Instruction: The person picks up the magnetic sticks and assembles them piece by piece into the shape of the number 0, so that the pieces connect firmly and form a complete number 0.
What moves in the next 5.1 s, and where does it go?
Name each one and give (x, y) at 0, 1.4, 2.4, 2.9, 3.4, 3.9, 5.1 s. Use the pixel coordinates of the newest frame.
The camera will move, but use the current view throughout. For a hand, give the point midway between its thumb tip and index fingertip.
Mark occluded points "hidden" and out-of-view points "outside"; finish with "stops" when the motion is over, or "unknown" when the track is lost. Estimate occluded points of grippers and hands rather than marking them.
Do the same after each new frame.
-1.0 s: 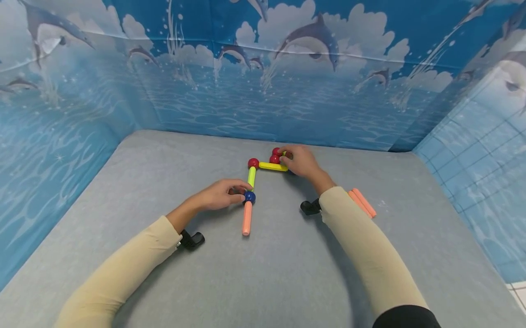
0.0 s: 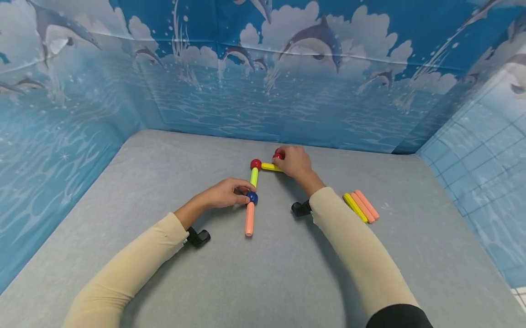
red magnetic ball: (276, 159) (290, 209) (258, 241) (252, 238) stops
right hand: (284, 159) (294, 211) (266, 243) (260, 240) (258, 241) (258, 242) (266, 239)

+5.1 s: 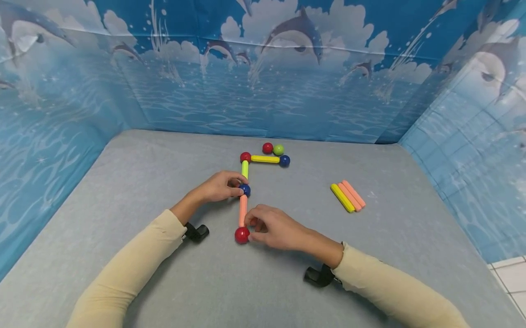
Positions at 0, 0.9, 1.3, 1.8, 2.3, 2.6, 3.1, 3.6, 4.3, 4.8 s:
yellow magnetic stick: (343, 198) (343, 198) (343, 198) (339, 197) (339, 198) (333, 201) (329, 206) (316, 222) (280, 233) (266, 236)
left hand: (254, 188) (254, 188) (254, 188) (254, 188) (243, 210) (250, 221) (252, 234) stops
right hand: (256, 232) (355, 197) (353, 201) (349, 202) (345, 202) (344, 201) (339, 208) (324, 222) (288, 233) (274, 237)

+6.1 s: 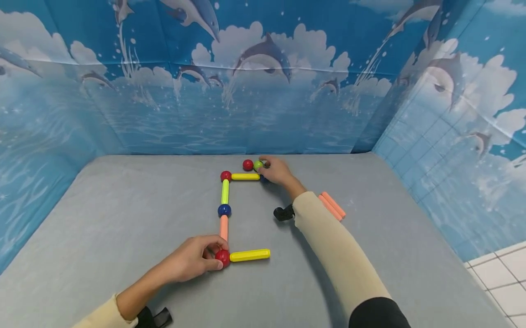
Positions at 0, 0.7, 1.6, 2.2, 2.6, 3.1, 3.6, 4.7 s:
green magnetic ball: (259, 166) (271, 166) (294, 246) (280, 249) (279, 250) (279, 254) (280, 258) (280, 258)
salmon pink magnetic stick: (330, 208) (330, 208) (330, 208) (330, 208) (330, 208) (330, 208) (330, 208) (315, 215)
left hand: (235, 259) (235, 258) (235, 259) (236, 260) (236, 259) (236, 259) (229, 224) (238, 210)
right hand: (267, 164) (277, 167) (298, 249) (286, 250) (283, 252) (284, 256) (309, 224) (321, 214)

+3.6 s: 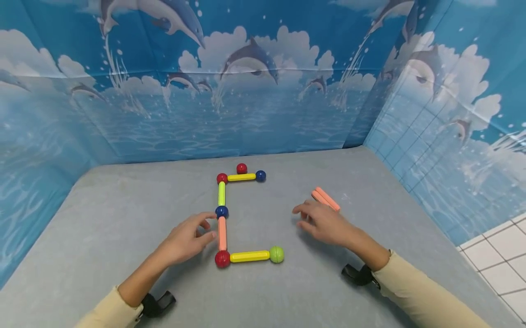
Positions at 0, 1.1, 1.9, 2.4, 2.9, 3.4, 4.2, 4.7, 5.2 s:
salmon pink magnetic stick: (322, 201) (310, 212) (277, 223) (276, 224) (273, 228) stops
red magnetic ball: (242, 169) (242, 169) (242, 169) (242, 169) (242, 169) (242, 169) (242, 169) (239, 165) (261, 160)
left hand: (225, 225) (233, 211) (233, 211) (233, 210) (234, 211) (236, 186) (251, 169) (249, 166) (272, 162)
right hand: (304, 220) (315, 209) (283, 214) (282, 214) (279, 216) (277, 220) stops

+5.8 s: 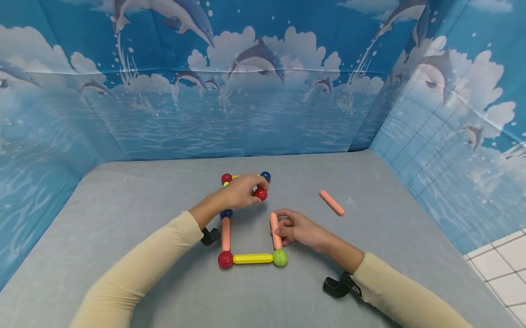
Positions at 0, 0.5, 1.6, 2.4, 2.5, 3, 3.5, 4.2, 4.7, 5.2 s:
red magnetic ball: (261, 194) (267, 208) stops
salmon pink magnetic stick: (332, 202) (332, 202) (332, 202) (332, 202) (332, 202) (332, 202) (329, 204) (326, 206) (287, 191) (269, 183)
left hand: (272, 198) (278, 210) (278, 210) (244, 203) (236, 208) (233, 217) (235, 211) stops
right hand: (281, 223) (281, 223) (281, 223) (284, 226) (284, 226) (284, 226) (323, 195) (331, 203) (294, 186) (277, 179)

